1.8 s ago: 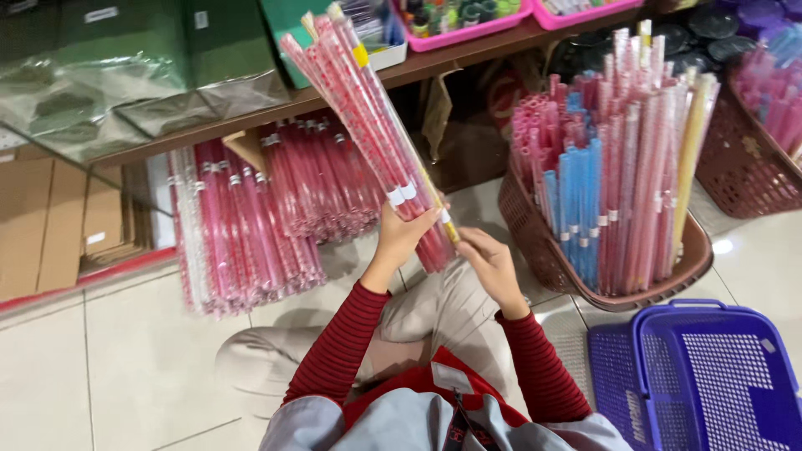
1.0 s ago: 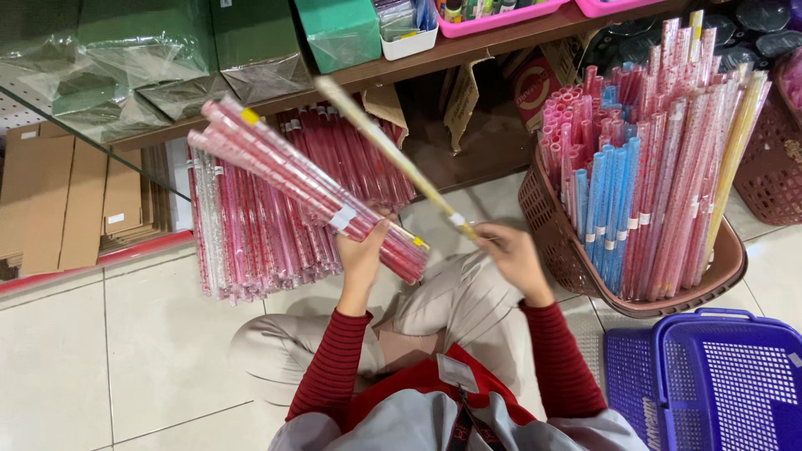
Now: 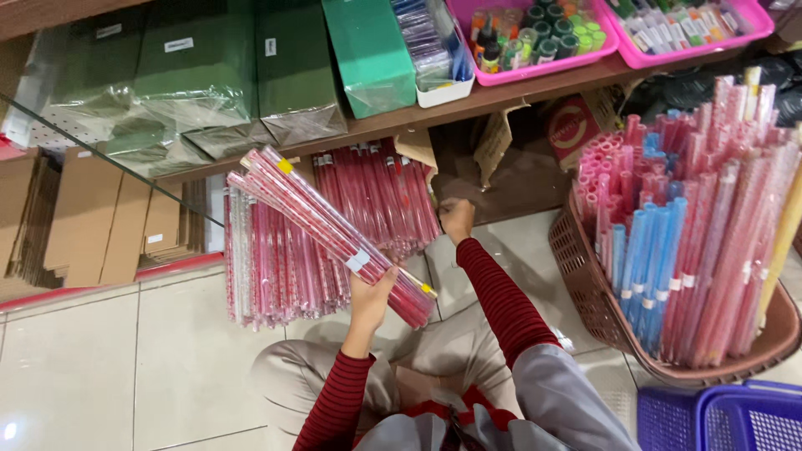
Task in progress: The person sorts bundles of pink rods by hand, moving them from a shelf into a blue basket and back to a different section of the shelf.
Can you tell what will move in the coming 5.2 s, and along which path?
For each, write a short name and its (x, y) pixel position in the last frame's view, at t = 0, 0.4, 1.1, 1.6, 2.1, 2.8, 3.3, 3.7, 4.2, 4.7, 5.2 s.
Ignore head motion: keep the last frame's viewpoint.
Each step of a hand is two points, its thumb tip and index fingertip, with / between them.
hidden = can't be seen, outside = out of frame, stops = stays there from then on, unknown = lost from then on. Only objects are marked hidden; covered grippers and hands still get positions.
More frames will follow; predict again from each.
yellow wrapped rod: (357, 232) (357, 231) (367, 227) (359, 207) (483, 194) (459, 175) hidden hidden hidden hidden hidden
pink rod with yellow sticker: (347, 227) (347, 225) (355, 219) (344, 219) (339, 215) (337, 213) (351, 214) (342, 209) (330, 218) (336, 211) (455, 203)
left hand: (399, 273)/(379, 255) (405, 272)/(381, 252) (421, 265)/(402, 243) (406, 263)/(386, 248) (401, 261)/(385, 251) (394, 259)/(375, 246) (401, 266)/(383, 252) (400, 261)/(383, 248) (394, 264)/(372, 246) (390, 271)/(373, 259) (386, 265)/(371, 251)
right hand: (442, 209)/(440, 204) (446, 213)/(445, 207) (447, 296)/(446, 282) (451, 290)/(442, 280) (526, 270)/(525, 262) (489, 237)/(485, 231) (440, 214)/(441, 210) (454, 212)/(451, 206) (425, 303)/(431, 292) (418, 307)/(417, 292) (510, 289)/(510, 277)

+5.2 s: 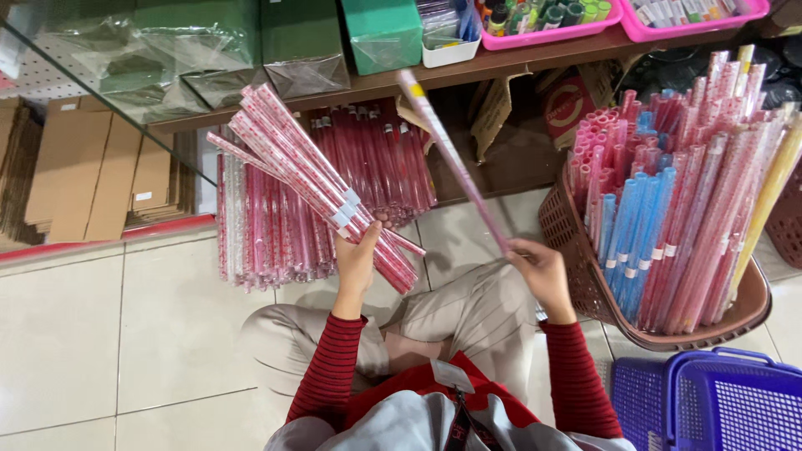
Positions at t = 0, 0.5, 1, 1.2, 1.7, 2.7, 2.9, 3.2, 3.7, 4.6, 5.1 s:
bundle of pink wrapped rods: (321, 190) (339, 185) (352, 196) (351, 194) (342, 180) (337, 191) (335, 191) (337, 189) (340, 192) (335, 186) (342, 188)
pink rod with yellow sticker: (456, 164) (484, 164) (434, 165) (431, 170) (438, 168) (438, 168) (438, 168) (438, 168) (438, 168) hidden hidden
pink patterned rod: hidden hidden hidden hidden hidden (391, 177) (454, 172) (488, 174) (447, 151) (437, 167) (437, 167)
left hand: (387, 220)/(372, 207) (388, 222)/(362, 200) (399, 229)/(373, 208) (406, 225)/(385, 212) (398, 216)/(385, 198) (393, 221)/(375, 202) (387, 219)/(370, 201) (389, 216)/(379, 203) (392, 212)/(376, 200) (389, 211)/(378, 198) (399, 211)/(389, 198)
right hand: (506, 251)/(506, 240) (519, 234)/(519, 226) (445, 189)/(444, 183) (440, 187)/(440, 182) (445, 218)/(441, 209) (465, 252)/(461, 242) (507, 256)/(505, 244) (527, 243)/(528, 238) (458, 188)/(460, 185) (439, 234)/(435, 224) (433, 254)/(430, 240)

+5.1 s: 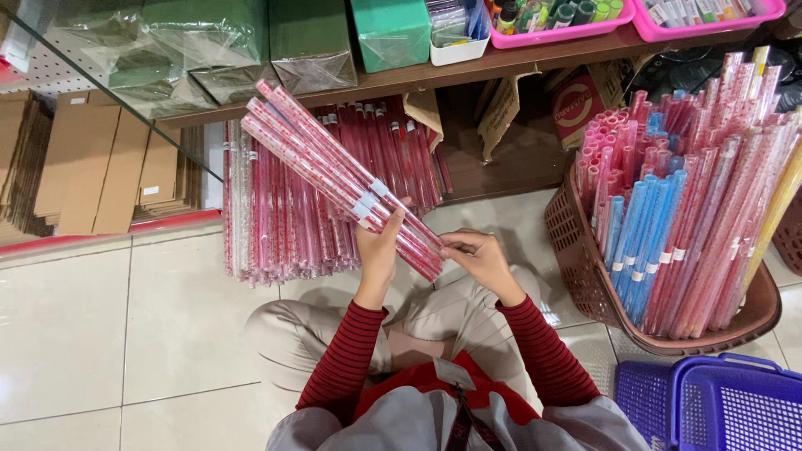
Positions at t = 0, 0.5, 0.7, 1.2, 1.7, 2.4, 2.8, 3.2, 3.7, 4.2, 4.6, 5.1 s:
bundle of pink wrapped rods: (347, 185) (342, 181) (344, 181) (354, 185) (352, 183) (357, 172) (363, 174) (361, 183) (359, 181) (356, 184) (359, 179) (364, 180)
pink patterned rod: (357, 168) (455, 162) (495, 173) (457, 159) (448, 162) (450, 164) (450, 164) (450, 164) (450, 164) hidden hidden hidden
pink patterned rod: hidden hidden hidden hidden hidden hidden (373, 151) (409, 152) (496, 170) (457, 147) (453, 153) (453, 153)
left hand: (404, 209)/(394, 197) (394, 209)/(369, 196) (393, 209)/(370, 196) (398, 210)/(388, 196) (394, 207)/(381, 193) (403, 200)/(392, 184) (411, 202)/(397, 187) (404, 208)/(392, 194) (394, 213)/(377, 191) (392, 207)/(375, 188) (394, 202)/(391, 186) (405, 203)/(396, 186)
right hand: (438, 253)/(435, 239) (506, 243)/(504, 233) (534, 251)/(537, 244) (477, 200)/(479, 195) (459, 181)/(458, 177) (445, 226)/(440, 217) (441, 247)/(438, 232) (465, 241)/(462, 230) (534, 237)/(532, 232) (464, 182)/(468, 182) (465, 178)/(461, 171) (443, 253)/(441, 238)

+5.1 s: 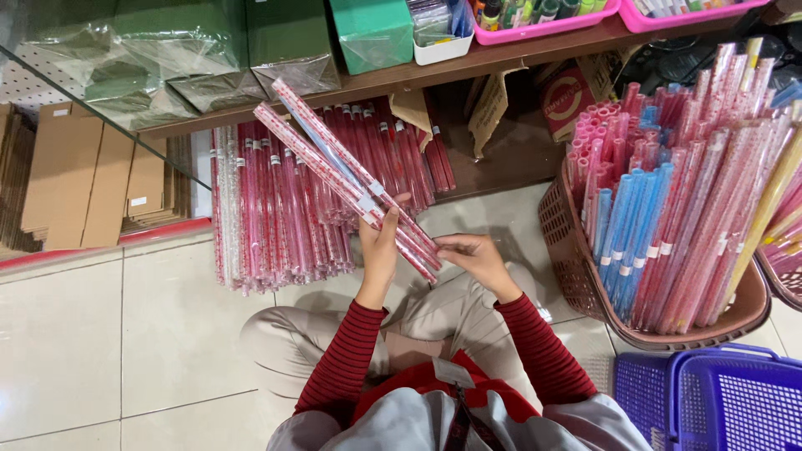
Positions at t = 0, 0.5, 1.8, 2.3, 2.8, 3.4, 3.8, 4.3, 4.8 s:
bundle of pink wrapped rods: (353, 185) (349, 194) (357, 201) (349, 195) (346, 199) (346, 208) (356, 206) stops
pink patterned rod: (357, 167) (358, 172) (454, 153) stops
pink patterned rod: hidden hidden hidden (355, 184) (348, 183) (364, 188) (478, 186) (465, 146) (461, 150)
left hand: (396, 207)/(386, 191) (396, 211)/(387, 197) (393, 221)/(375, 198) (379, 212)/(369, 195) (385, 219)/(374, 204) (389, 222)/(375, 206) (379, 218)/(370, 202) (387, 219)/(382, 203) (382, 223)/(359, 201)
right hand: (437, 255)/(435, 240) (435, 253)/(433, 240) (468, 186)/(468, 180) (454, 195)/(449, 189) (433, 261)/(431, 241) (445, 257)/(438, 252) (535, 254)/(537, 244) (495, 202)/(494, 197) (474, 184)/(472, 179)

